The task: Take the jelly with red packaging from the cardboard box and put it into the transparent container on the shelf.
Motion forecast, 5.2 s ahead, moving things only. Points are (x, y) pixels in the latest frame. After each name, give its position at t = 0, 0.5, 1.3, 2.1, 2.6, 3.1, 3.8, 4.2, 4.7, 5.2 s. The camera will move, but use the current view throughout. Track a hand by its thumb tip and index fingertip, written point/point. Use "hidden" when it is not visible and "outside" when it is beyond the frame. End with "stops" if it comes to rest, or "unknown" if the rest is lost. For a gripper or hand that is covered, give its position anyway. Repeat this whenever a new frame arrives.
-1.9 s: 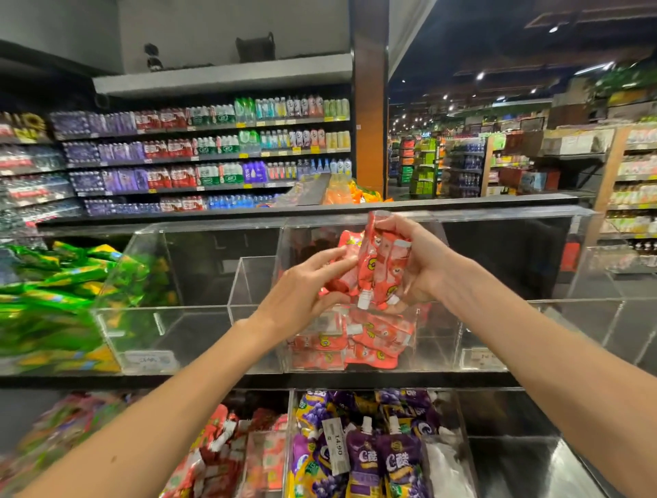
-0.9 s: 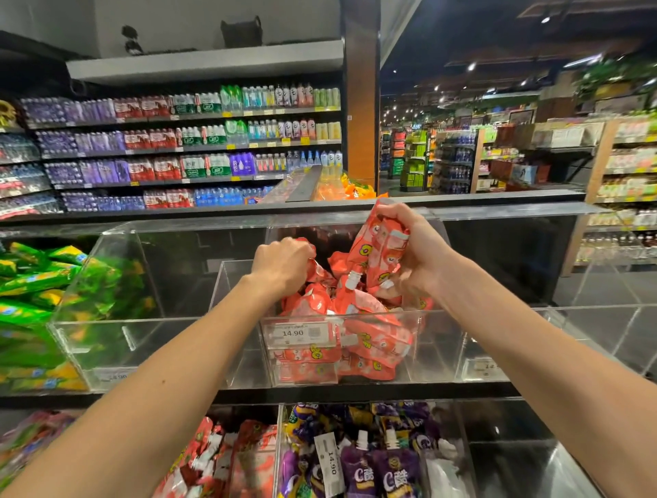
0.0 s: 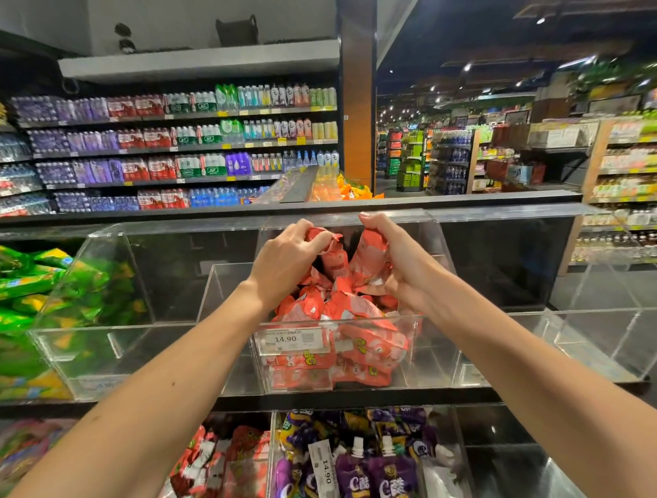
bunch of red jelly pouches: (370, 257) (355, 254) (357, 279) (369, 272) hidden hidden hidden hidden hidden hidden
red jelly pouch: (328, 249) (321, 243) (317, 248) (349, 242) (345, 252) (394, 297) hidden hidden hidden hidden
left hand: (311, 256)/(321, 238) (310, 248)/(312, 238) (302, 249)/(313, 242) (339, 250)/(347, 229) (328, 255)/(339, 248) (517, 385)/(520, 385) unknown
right hand: (355, 219)/(345, 245) (338, 222)/(334, 246) (321, 265)/(326, 271) (356, 228)/(360, 229) (364, 253)/(354, 245) (542, 469)/(542, 469) unknown

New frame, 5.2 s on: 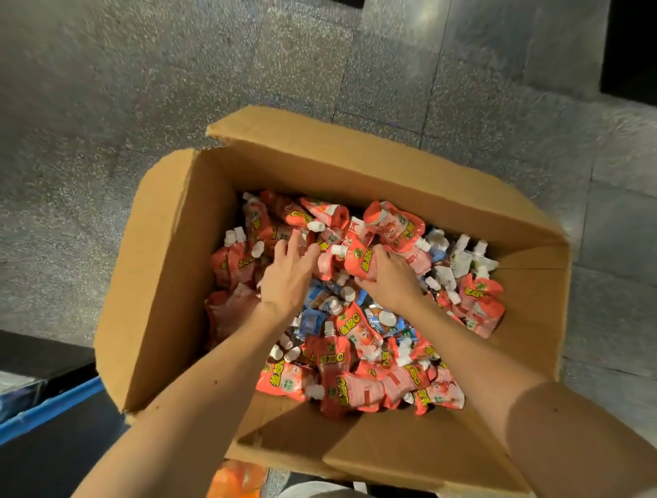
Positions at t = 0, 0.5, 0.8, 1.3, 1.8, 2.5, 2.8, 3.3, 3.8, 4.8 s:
red jelly pouch: (320, 263) (290, 237) (287, 280) hidden hidden hidden hidden hidden hidden hidden
bunch of red jelly pouches: (360, 260) (339, 289) (387, 394) hidden hidden hidden hidden hidden hidden hidden
left hand: (299, 272)/(306, 246) (307, 275)/(300, 253) (345, 328)/(326, 311) unknown
right hand: (354, 277)/(372, 260) (325, 273)/(336, 275) (401, 419)/(349, 364) unknown

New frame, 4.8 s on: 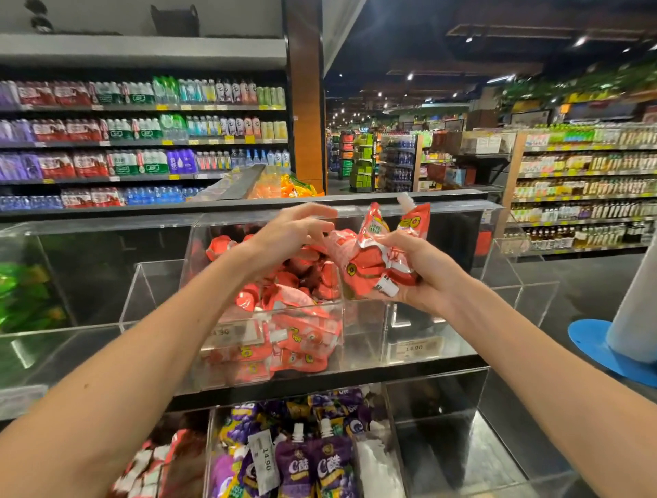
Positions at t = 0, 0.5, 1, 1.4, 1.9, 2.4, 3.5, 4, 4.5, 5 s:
bunch of red jelly pouches: (377, 257) (297, 229) (313, 223) (310, 221) (309, 234) (268, 243) (304, 270) stops
red jelly pouch: (341, 246) (255, 216) (253, 275) (243, 244) (243, 266) hidden hidden hidden hidden hidden
left hand: (327, 232)/(338, 216) (261, 239)/(264, 239) (234, 275)/(243, 258) (227, 248)/(231, 237) (238, 272)/(251, 277) (250, 258)/(228, 232) (268, 256)/(280, 250) outside outside outside
right hand: (369, 243)/(365, 241) (278, 226)/(280, 221) (289, 244)/(299, 228) (290, 246)/(300, 227) (293, 258)/(305, 234) (265, 248)/(290, 221) (317, 283)/(320, 288) outside outside outside

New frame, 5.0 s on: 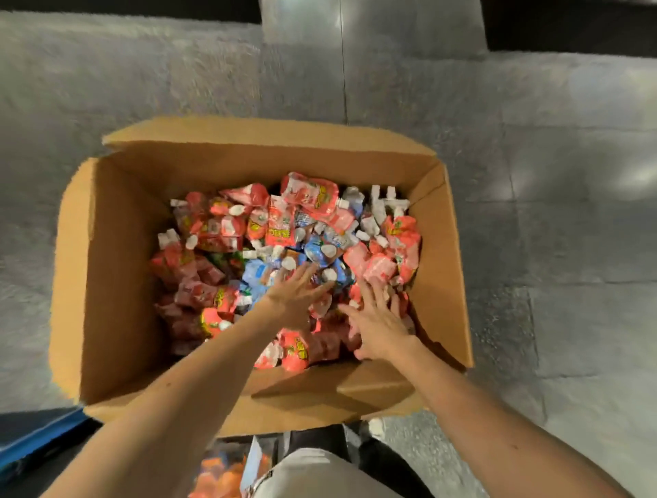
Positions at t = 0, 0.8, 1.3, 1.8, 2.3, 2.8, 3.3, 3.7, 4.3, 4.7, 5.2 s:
bunch of red jelly pouches: (313, 341) (318, 337) (264, 289) (42, 466) hidden hidden hidden hidden hidden hidden hidden
bunch of red jelly pouches: (361, 313) (356, 322) (336, 284) (230, 352) hidden hidden hidden hidden hidden hidden hidden
left hand: (314, 337)/(330, 276) (318, 340)/(331, 304) (268, 285)/(250, 251) (54, 435)/(44, 486) unknown
right hand: (358, 354)/(343, 305) (349, 346)/(355, 321) (327, 269)/(357, 297) (226, 290)/(221, 348) unknown

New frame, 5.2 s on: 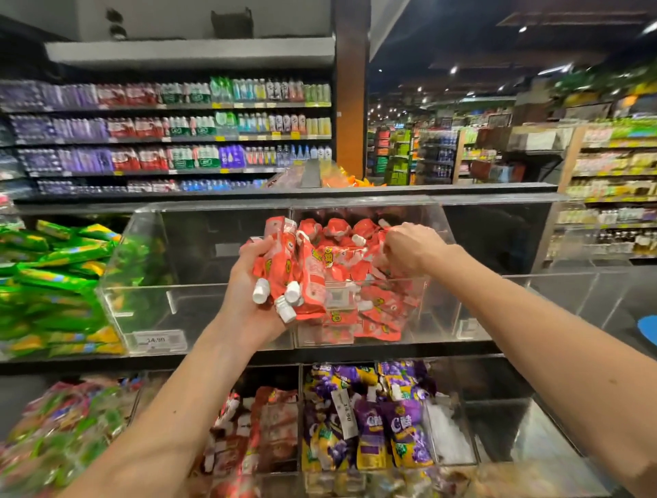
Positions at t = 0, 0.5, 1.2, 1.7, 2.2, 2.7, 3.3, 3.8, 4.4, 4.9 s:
bunch of red jelly pouches: (287, 265) (293, 239) (333, 236) (329, 236) (323, 241) (331, 239) (372, 223) (360, 228) (357, 236) (341, 235)
red jelly pouch: hidden hidden (383, 238) (418, 223) (387, 221) (399, 222) (409, 221) (422, 220) stops
red jelly pouch: hidden hidden hidden hidden hidden hidden (400, 237) (436, 205) (423, 216) (423, 221)
red jelly pouch: hidden hidden hidden hidden hidden hidden hidden (374, 239) (369, 244) (354, 242)
left hand: (277, 236)/(311, 244) (290, 210)/(317, 223) (342, 219)/(360, 231) (338, 217)/(356, 237) (332, 223)/(352, 235) (342, 223)/(359, 235) (396, 212)/(406, 231) (378, 210)/(378, 222) (373, 217)/(375, 228) (354, 208)/(364, 225)
right hand: (388, 254)/(392, 249) (365, 233)/(385, 240) (365, 248)/(377, 234) (404, 211)/(412, 223) (380, 206)/(396, 208) (397, 223)/(417, 231) (415, 211)/(407, 219) (438, 219)/(425, 201) (445, 230)/(430, 218) (416, 231)/(414, 215)

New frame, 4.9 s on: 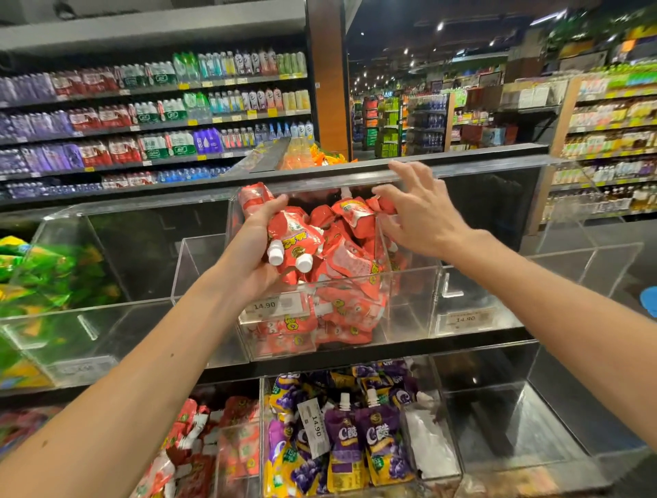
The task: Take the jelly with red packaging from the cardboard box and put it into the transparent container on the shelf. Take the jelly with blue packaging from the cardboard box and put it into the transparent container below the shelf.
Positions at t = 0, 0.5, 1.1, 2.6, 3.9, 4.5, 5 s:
bunch of red jelly pouches: (282, 231) (240, 228) (294, 256) (279, 254) hidden hidden hidden
red jelly pouch: (299, 238) (292, 252) (332, 204) (341, 214) hidden hidden hidden
left hand: (293, 197)/(312, 216) (237, 203)/(283, 223) (298, 273)/(301, 233) (268, 246)/(275, 236) outside outside outside
right hand: (377, 216)/(377, 197) (289, 242)/(308, 225) (340, 201)/(342, 185) (279, 252)/(294, 249) outside outside outside

